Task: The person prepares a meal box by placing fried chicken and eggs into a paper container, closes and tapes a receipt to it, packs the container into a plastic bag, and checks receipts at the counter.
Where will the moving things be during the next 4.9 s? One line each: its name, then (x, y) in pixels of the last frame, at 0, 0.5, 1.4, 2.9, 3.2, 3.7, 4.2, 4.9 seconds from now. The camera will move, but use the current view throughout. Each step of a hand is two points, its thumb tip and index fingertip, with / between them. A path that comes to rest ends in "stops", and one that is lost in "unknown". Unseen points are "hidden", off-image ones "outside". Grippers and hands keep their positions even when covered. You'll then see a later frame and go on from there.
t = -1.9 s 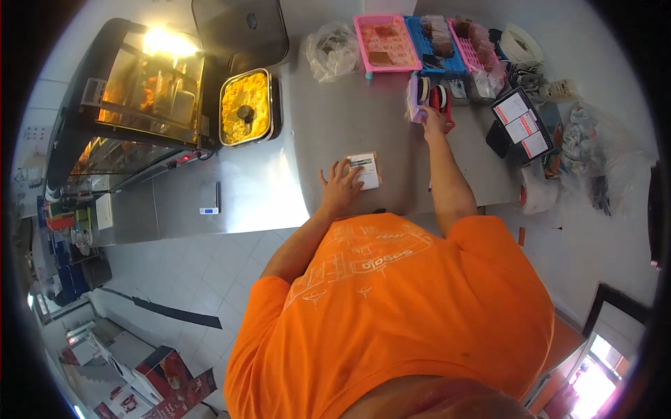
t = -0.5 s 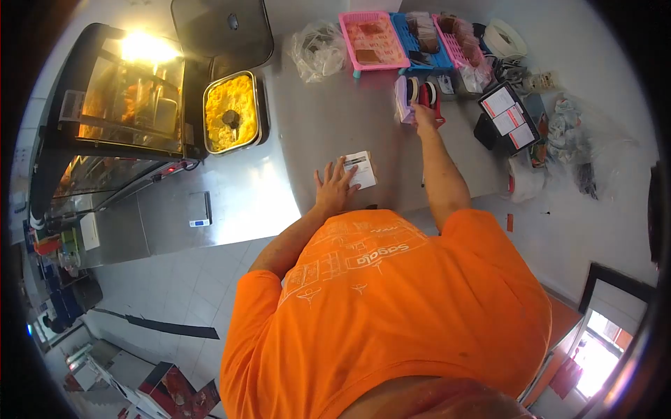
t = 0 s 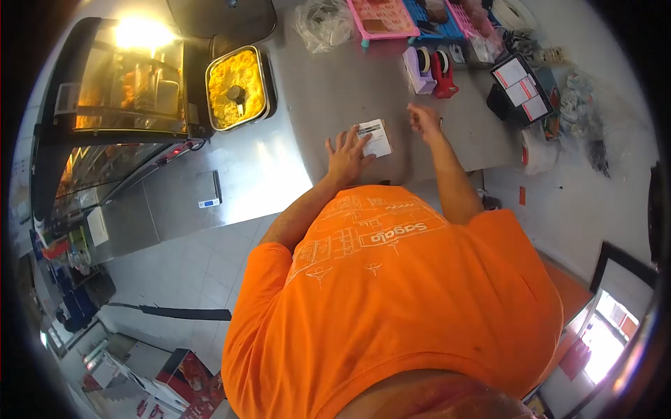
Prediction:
brown paper meal box with white label: (372, 139) (374, 139) (395, 120) (384, 124) stops
large clear plastic carry bag: hidden hidden (548, 160) (526, 139) (455, 125) (384, 104) (376, 77) (381, 87)
left hand: (371, 158)/(370, 136) (366, 165)/(368, 137) (423, 132)/(408, 103) (512, 136)/(509, 131) (432, 128)/(432, 125) (342, 121)/(338, 118) (308, 79)/(316, 74) (324, 88)/(313, 101)
right hand: (410, 106)/(408, 111) (391, 154)/(401, 159) (547, 169)/(549, 170) (601, 174)/(601, 167) (528, 126)/(530, 125) (470, 108)/(473, 115) (463, 96)/(469, 107) (463, 78)/(463, 89)

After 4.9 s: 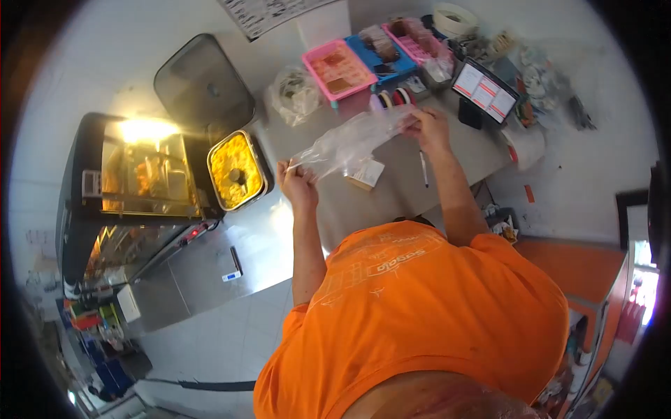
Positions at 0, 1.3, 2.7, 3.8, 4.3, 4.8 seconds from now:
large clear plastic carry bag: (351, 141) (258, 145) (354, 189) (360, 181) (362, 183) (367, 181)
left hand: (295, 158)/(289, 171) (258, 189)/(252, 180) (327, 189)/(335, 180) (327, 194)/(323, 195) (332, 198)/(329, 200) (335, 201)/(318, 207)
right hand: (409, 108)/(412, 117) (400, 166)/(388, 150) (360, 176)/(366, 144) (492, 106)/(492, 92) (492, 107)/(489, 93) (482, 54)/(484, 57)

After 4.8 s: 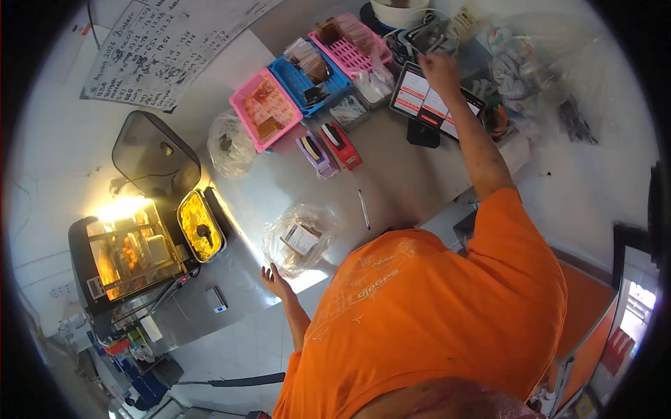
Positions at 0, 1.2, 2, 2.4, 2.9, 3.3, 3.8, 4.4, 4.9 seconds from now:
large clear plastic carry bag: (298, 240) (298, 240) (298, 240) (298, 240) (298, 240) (299, 246) (298, 247) (299, 253) (296, 253)
small plastic bag of condiments: (374, 84) (372, 78) (279, 225) (278, 254) (328, 127) (382, 80) (369, 89) stops
left hand: (272, 264)/(262, 266) (270, 275)/(262, 275) (265, 243)/(267, 231) (270, 267)/(271, 262) (265, 268)/(260, 264) (296, 248)/(283, 251) (298, 256)/(288, 254) (273, 275)/(276, 279) (270, 284)/(262, 279)
right hand: (418, 62)/(423, 64) (370, 94)/(370, 93) (296, 243)/(305, 241) (279, 276)/(265, 264) (319, 139)/(317, 135) (352, 112)/(367, 91) (331, 130)/(332, 114) (296, 265)/(297, 258) (298, 264)/(290, 260)

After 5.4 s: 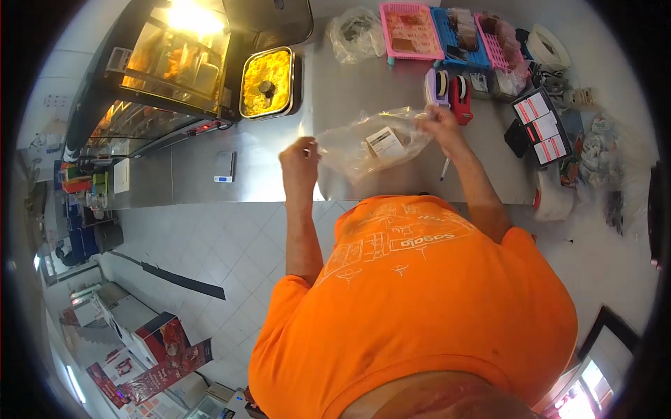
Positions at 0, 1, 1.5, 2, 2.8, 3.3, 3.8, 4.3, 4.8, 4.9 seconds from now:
brown paper meal box with white label: (385, 145) (402, 131) (445, 133) (389, 139) (397, 160) (386, 152) stops
large clear plastic carry bag: (372, 145) (396, 117) (418, 107) (381, 117) (389, 153) (393, 167) (367, 144) (363, 145) stops
thin white bag tie: hidden hidden hidden (485, 79) (484, 68) (442, 108) (389, 159) (385, 163) stops
left hand: (316, 144)/(315, 141) (398, 114)/(400, 103) (411, 79)/(416, 84) (382, 119)/(378, 121) (389, 163)/(390, 157) (384, 168)/(389, 160) (385, 161)/(385, 167) stops
right hand: (416, 120)/(419, 119) (423, 108)/(415, 89) (443, 147)/(463, 117) (482, 81)/(481, 82) (484, 71)/(485, 71) (400, 160)/(398, 155) (393, 159)/(391, 161) (390, 162)/(389, 164) (392, 165)/(390, 166) (392, 168)/(393, 168)

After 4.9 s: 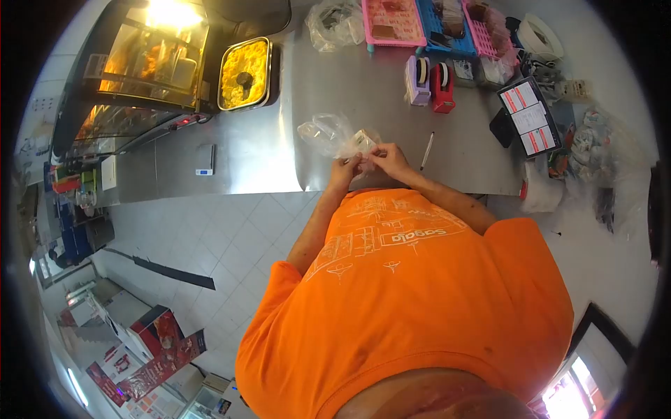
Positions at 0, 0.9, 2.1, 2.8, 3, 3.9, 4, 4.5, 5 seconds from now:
brown paper meal box with white label: (362, 142) (380, 253) (445, 361) stops
large clear plastic carry bag: (339, 138) (390, 242) (461, 365) stops
printed order receipt: hidden (470, 411) outside (438, 331) (408, 219) (383, 96) (385, 91) (386, 107) (345, 93)
left hand: (358, 155)/(362, 159) (400, 250)/(408, 256) (430, 351)/(448, 346) (443, 295)/(451, 289) (392, 176)/(397, 170) (381, 113)/(385, 116) (385, 107)/(389, 109) (387, 138)/(387, 142) (346, 110)/(353, 109)
right hand: (367, 159)/(368, 159) (419, 256)/(424, 256) outside (434, 310)/(439, 301) (424, 227)/(423, 224) (422, 106)/(422, 108) (425, 107)/(425, 110) (403, 90)/(409, 88) (427, 101)/(425, 100)

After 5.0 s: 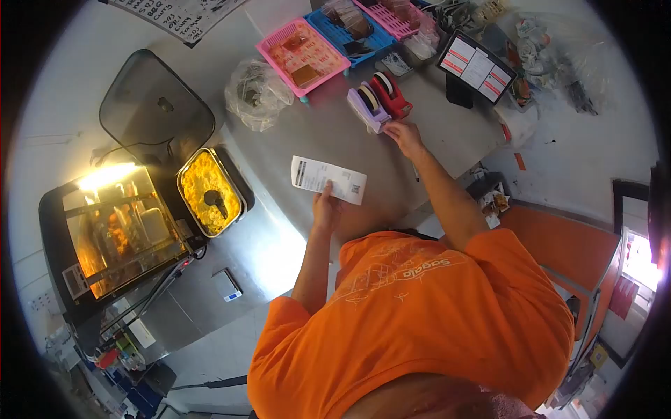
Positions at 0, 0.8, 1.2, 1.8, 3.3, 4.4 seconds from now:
printed order receipt: (328, 180) (459, 206) (508, 315) (528, 308) hidden hidden
long printed receipt: hidden hidden (550, 318) (550, 318) (551, 318) (551, 343)
left hand: (329, 182)/(332, 175) (454, 201)/(460, 195) (521, 290)/(519, 287) (541, 281)/(540, 278) (544, 327)/(548, 317) (536, 358)/(541, 353)
right hand: (388, 121)/(385, 121) (472, 238)/(466, 237) (496, 338)/(491, 339) (516, 329)/(512, 328) (594, 349)/(594, 353) (531, 362)/(541, 355)

